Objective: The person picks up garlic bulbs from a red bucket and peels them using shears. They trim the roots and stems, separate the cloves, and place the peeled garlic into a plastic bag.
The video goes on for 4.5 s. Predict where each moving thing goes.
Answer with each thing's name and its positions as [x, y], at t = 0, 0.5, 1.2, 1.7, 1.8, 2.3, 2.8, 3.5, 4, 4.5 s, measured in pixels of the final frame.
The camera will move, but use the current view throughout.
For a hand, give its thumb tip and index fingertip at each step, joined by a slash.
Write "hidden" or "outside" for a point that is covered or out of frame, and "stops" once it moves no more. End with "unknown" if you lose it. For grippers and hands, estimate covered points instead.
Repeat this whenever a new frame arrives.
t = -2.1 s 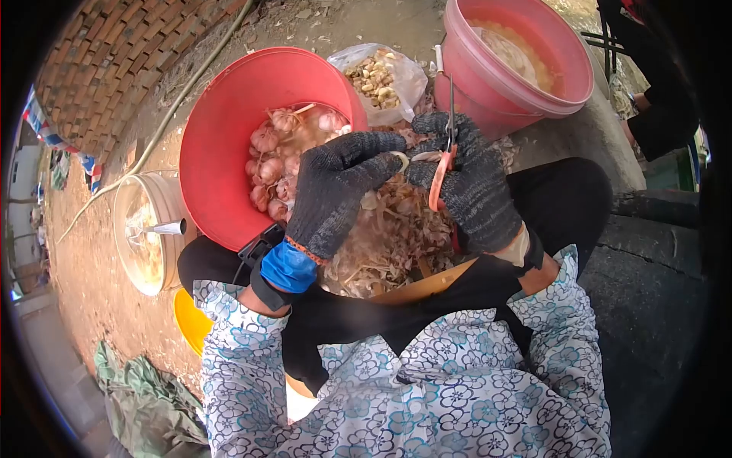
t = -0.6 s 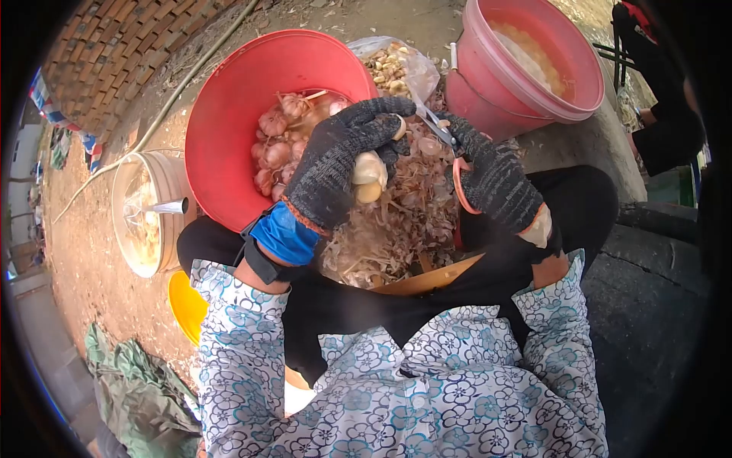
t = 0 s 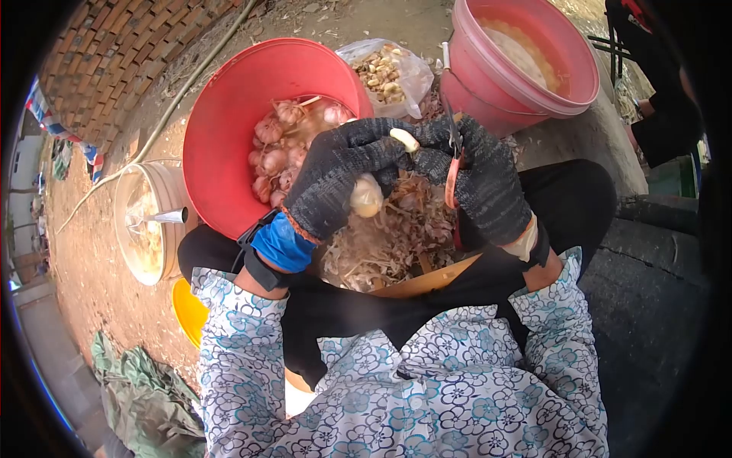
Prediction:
orange-handled shears: [455, 158] [431, 190] [435, 190] [475, 141] [467, 148] [427, 167] [462, 156] [480, 168] [476, 123] [412, 160]
partly split garlic bulb: [366, 196] [368, 204] [366, 201] [361, 188] [361, 188] [362, 198] [373, 206] [359, 194] [363, 196] [372, 159]
garlic clove: [404, 140] [405, 145] [400, 147] [390, 132] [392, 136] [399, 150] [409, 160] [391, 137] [443, 110] hidden
left hand: [393, 162]/[407, 142] [393, 183]/[405, 148] [401, 169]/[417, 143] [386, 164]/[397, 133] [377, 169]/[388, 130] [383, 181]/[394, 140] [402, 170]/[411, 157] [382, 159]/[396, 137] [379, 155]/[402, 142] [383, 160]/[371, 110]
right hand: [435, 157]/[427, 130] [433, 198]/[426, 175] [424, 198]/[411, 183] [451, 145]/[440, 134] [443, 150]/[433, 138] [438, 175]/[432, 142] [441, 167]/[431, 142] [455, 181]/[441, 149] [460, 119]/[455, 93] [404, 169]/[401, 136]

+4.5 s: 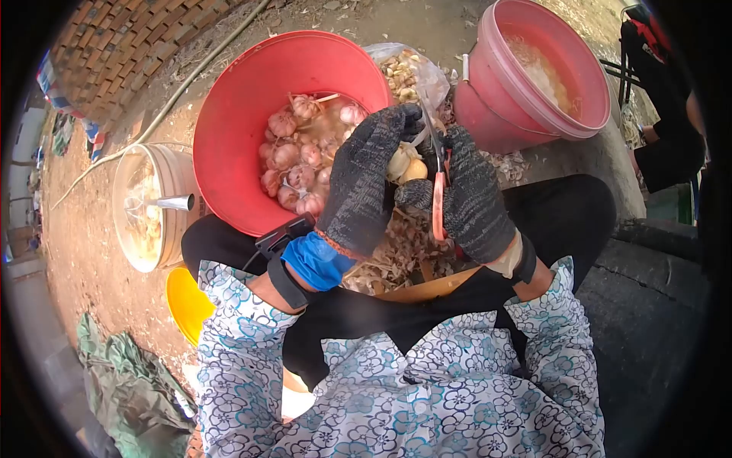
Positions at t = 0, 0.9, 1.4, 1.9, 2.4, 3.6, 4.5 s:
orange-handled shears: [440, 169] [481, 150] [482, 152] [450, 204] [453, 202] [489, 152] [480, 157]
partly split garlic bulb: [405, 165] [370, 168] [399, 192] hidden hidden hidden [382, 184]
garlic clove: hidden [442, 156] [433, 144] [428, 156] [430, 162] [441, 165] [424, 140]
left hand: [415, 167]/[410, 116] [397, 147]/[408, 117] [434, 165]/[446, 146] [421, 164]/[426, 142] [424, 178]/[434, 155] [433, 174]/[439, 152] [404, 159]/[418, 136]
right hand: [431, 178]/[432, 145] [449, 172]/[436, 138] [464, 160]/[455, 130] [456, 211]/[450, 180] [461, 209]/[460, 180] [489, 145]/[468, 143] [473, 162]/[461, 148]

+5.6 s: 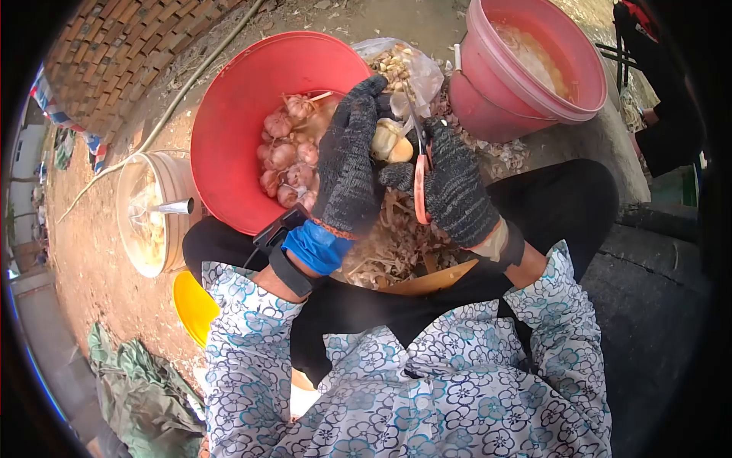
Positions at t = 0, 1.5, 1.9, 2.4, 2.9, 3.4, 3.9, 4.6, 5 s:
orange-handled shears: [422, 155] [464, 154] [440, 196] [441, 164] [478, 126] [471, 132] [475, 138] [494, 121] [471, 166]
partly split garlic bulb: [390, 141] hidden hidden hidden [391, 185] [392, 191] [390, 190] [387, 189] [392, 198]
garlic clove: hidden [415, 130] [415, 147] [414, 140] [418, 137] [423, 148] [427, 151] [419, 139] [424, 154]
left hand: [376, 110]/[385, 87] [414, 152]/[420, 128] [412, 159]/[417, 134] [417, 156]/[423, 134] [420, 142]/[422, 128] [418, 151]/[422, 144] [415, 155]/[416, 133] [426, 152]/[428, 128] [430, 161]/[434, 131]
right hand: [419, 159]/[420, 137] [465, 164]/[458, 130] [446, 206]/[437, 173] [450, 175]/[457, 164] [461, 150]/[456, 112] [451, 159]/[453, 126] [461, 153]/[457, 122] [483, 127]/[481, 101] [448, 168]/[445, 148]

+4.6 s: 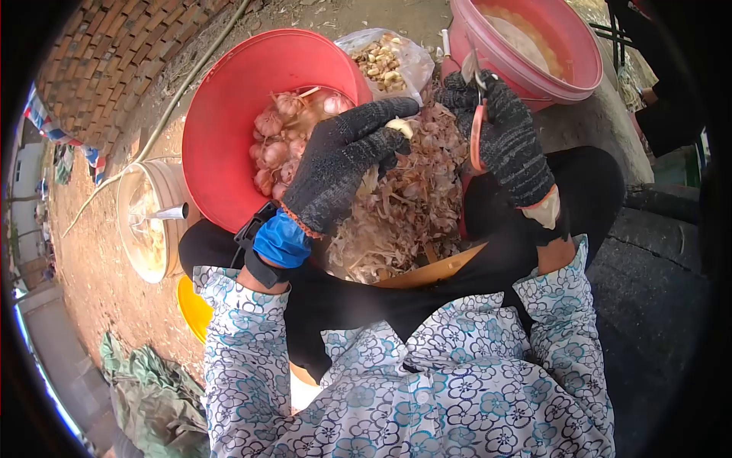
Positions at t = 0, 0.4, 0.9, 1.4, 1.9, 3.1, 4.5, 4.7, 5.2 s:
orange-handled shears: [480, 103] [459, 152] [489, 110] [492, 98] [395, 159] [437, 163] [460, 130] [449, 134] [444, 154]
partly split garlic bulb: [368, 181] [374, 191] [370, 183] [367, 176] [363, 144] hidden [369, 182] [368, 183] [365, 186]
garlic clove: [399, 127] [406, 142] [400, 142] [456, 84] hidden hidden hidden hidden hidden
garlic clove: hidden hidden hidden hidden hidden [398, 123] [394, 121] [398, 126] [407, 145]
left hand: [406, 140]/[409, 115] [411, 149]/[416, 117] [406, 152]/[403, 113] [385, 152]/[392, 113] [350, 105]/[357, 79] [397, 142]/[397, 119] [389, 132]/[396, 116] [398, 135]/[402, 121] [404, 149]/[404, 147]
right hand: [469, 110]/[465, 83] [435, 155]/[430, 134] [468, 144]/[454, 109] [456, 114]/[444, 83] [394, 165]/[388, 131] [444, 166]/[432, 130] [442, 146]/[413, 154] [432, 130]/[415, 122] [434, 154]/[424, 145]

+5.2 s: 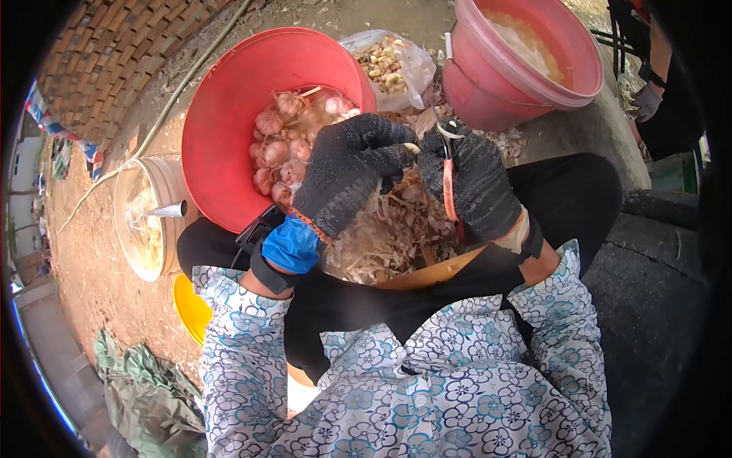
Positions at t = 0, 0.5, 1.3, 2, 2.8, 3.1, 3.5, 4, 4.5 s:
orange-handled shears: [447, 158] [464, 141] [477, 140] [434, 158] [452, 123] [459, 129] [430, 152] [439, 144] [446, 145]
partly split garlic bulb: [369, 188] [366, 191] [373, 199] [378, 194] [398, 130] [399, 122] [407, 137] [404, 140] [403, 153]
garlic clove: [412, 148] [408, 153] [427, 164] [409, 141] hidden hidden hidden hidden hidden
left hand: [408, 152]/[408, 150] [410, 144]/[420, 147] [413, 168]/[427, 155] [384, 164]/[401, 136] [392, 159]/[396, 111] [395, 153]/[403, 111] [386, 164]/[404, 136] [390, 137]/[405, 128] [393, 147]/[406, 128]
right hand: [437, 157]/[427, 149] [453, 147]/[435, 143] [457, 153]/[446, 152] [431, 153]/[422, 119] [439, 138]/[432, 123] [447, 136]/[438, 117] [431, 150]/[426, 129] [424, 157]/[409, 144] [430, 188]/[412, 139]

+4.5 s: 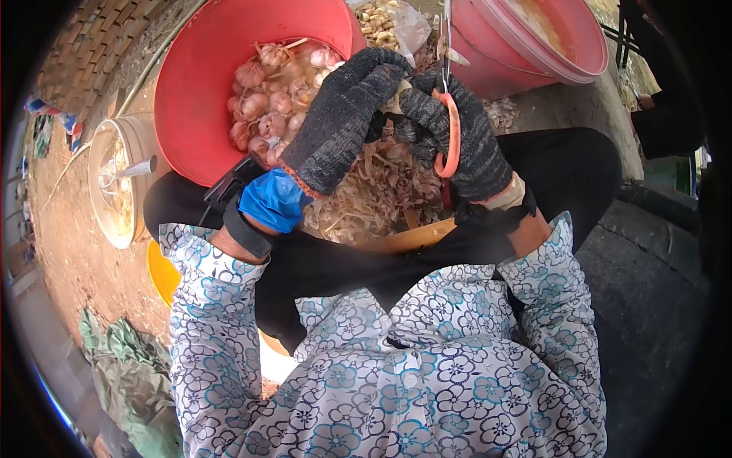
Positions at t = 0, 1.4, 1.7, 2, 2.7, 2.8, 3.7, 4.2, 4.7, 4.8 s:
orange-handled shears: [446, 94] [449, 73] [452, 69] outside [425, 104] [418, 105] [475, 103] [465, 116] [453, 118] [456, 117]
partly split garlic bulb: [397, 97] [392, 82] [382, 70] [392, 84] [391, 90] [383, 88] [392, 123] [388, 127] hidden hidden
garlic clove: hidden hidden hidden hidden hidden hidden [432, 81] [421, 87] [414, 78] [414, 79]
left hand: [387, 87]/[403, 70] [373, 60]/[404, 66] [363, 54]/[393, 54] [371, 63]/[403, 65] [396, 94]/[397, 87] [382, 77]/[395, 82] [416, 90]/[429, 71] [405, 106]/[425, 94] [407, 85]/[409, 81] [409, 86]/[409, 82]
right hand: [424, 139]/[408, 84] [414, 84]/[410, 84] [427, 100]/[410, 82] outside [437, 117]/[428, 93] [430, 119]/[419, 92] [446, 81]/[434, 71] [448, 117]/[435, 71] [445, 119]/[437, 92] [444, 117]/[431, 92]

